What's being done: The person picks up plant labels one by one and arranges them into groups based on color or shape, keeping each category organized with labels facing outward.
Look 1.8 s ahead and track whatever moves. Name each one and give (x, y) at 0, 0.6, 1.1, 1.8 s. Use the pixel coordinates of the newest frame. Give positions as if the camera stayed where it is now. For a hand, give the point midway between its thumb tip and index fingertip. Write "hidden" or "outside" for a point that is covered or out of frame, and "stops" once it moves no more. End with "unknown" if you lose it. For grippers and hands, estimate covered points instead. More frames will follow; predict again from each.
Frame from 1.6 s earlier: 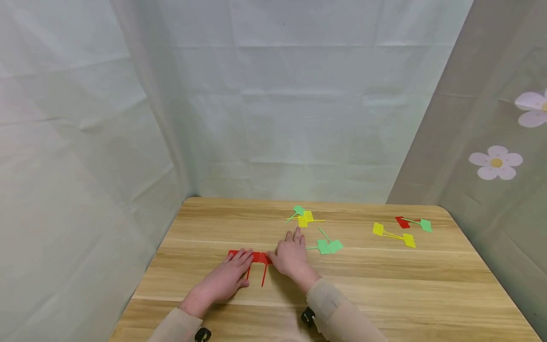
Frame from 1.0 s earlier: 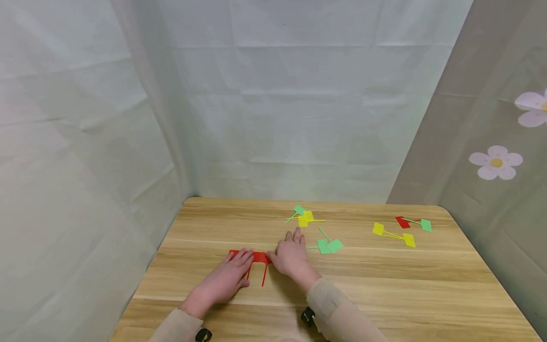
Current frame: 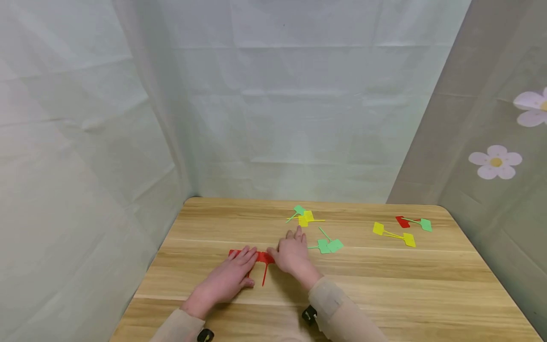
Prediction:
left hand: (247, 269) (259, 273) stops
right hand: (266, 249) (282, 245) (285, 245) (346, 229)

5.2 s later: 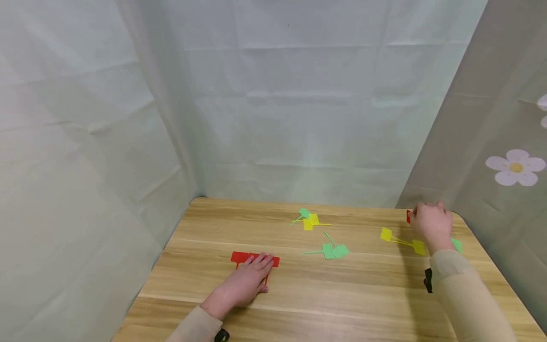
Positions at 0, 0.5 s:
red plant label: (409, 217) (383, 239)
right hand: (406, 218) (381, 237)

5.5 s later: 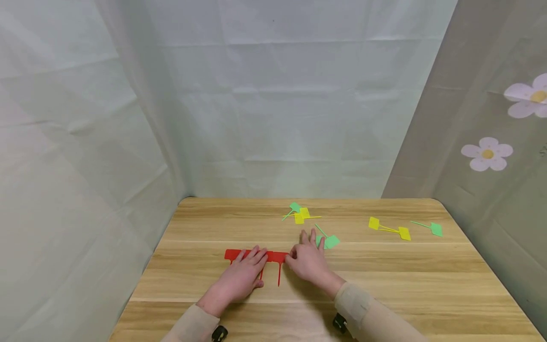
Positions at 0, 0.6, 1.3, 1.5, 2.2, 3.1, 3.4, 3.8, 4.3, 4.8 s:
left hand: (257, 272) (257, 272) (258, 273) (258, 274) (268, 272) (274, 275) stops
right hand: (280, 262) (281, 261) (285, 255) (286, 255) (296, 248) (305, 246) (312, 244) (321, 239) (312, 241) (312, 243)

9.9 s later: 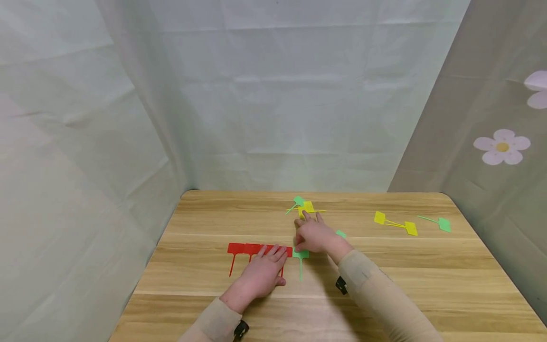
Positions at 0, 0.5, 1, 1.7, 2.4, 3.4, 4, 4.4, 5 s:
right hand: (287, 252) (287, 250) (288, 244) (315, 223) (331, 233) (329, 237) stops

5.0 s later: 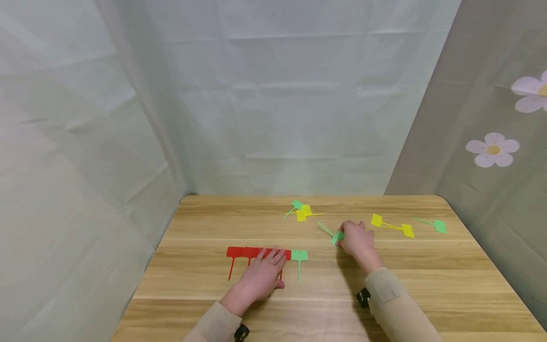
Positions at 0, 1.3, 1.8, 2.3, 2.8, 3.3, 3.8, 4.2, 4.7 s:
green plant label: (338, 237) (338, 238) (338, 238) (336, 237) (337, 235) (332, 239) (326, 236) (322, 246) (321, 249)
right hand: (330, 240) (331, 240) (331, 239) (328, 241) (329, 238) (326, 241) (322, 239) (320, 245) (316, 245)

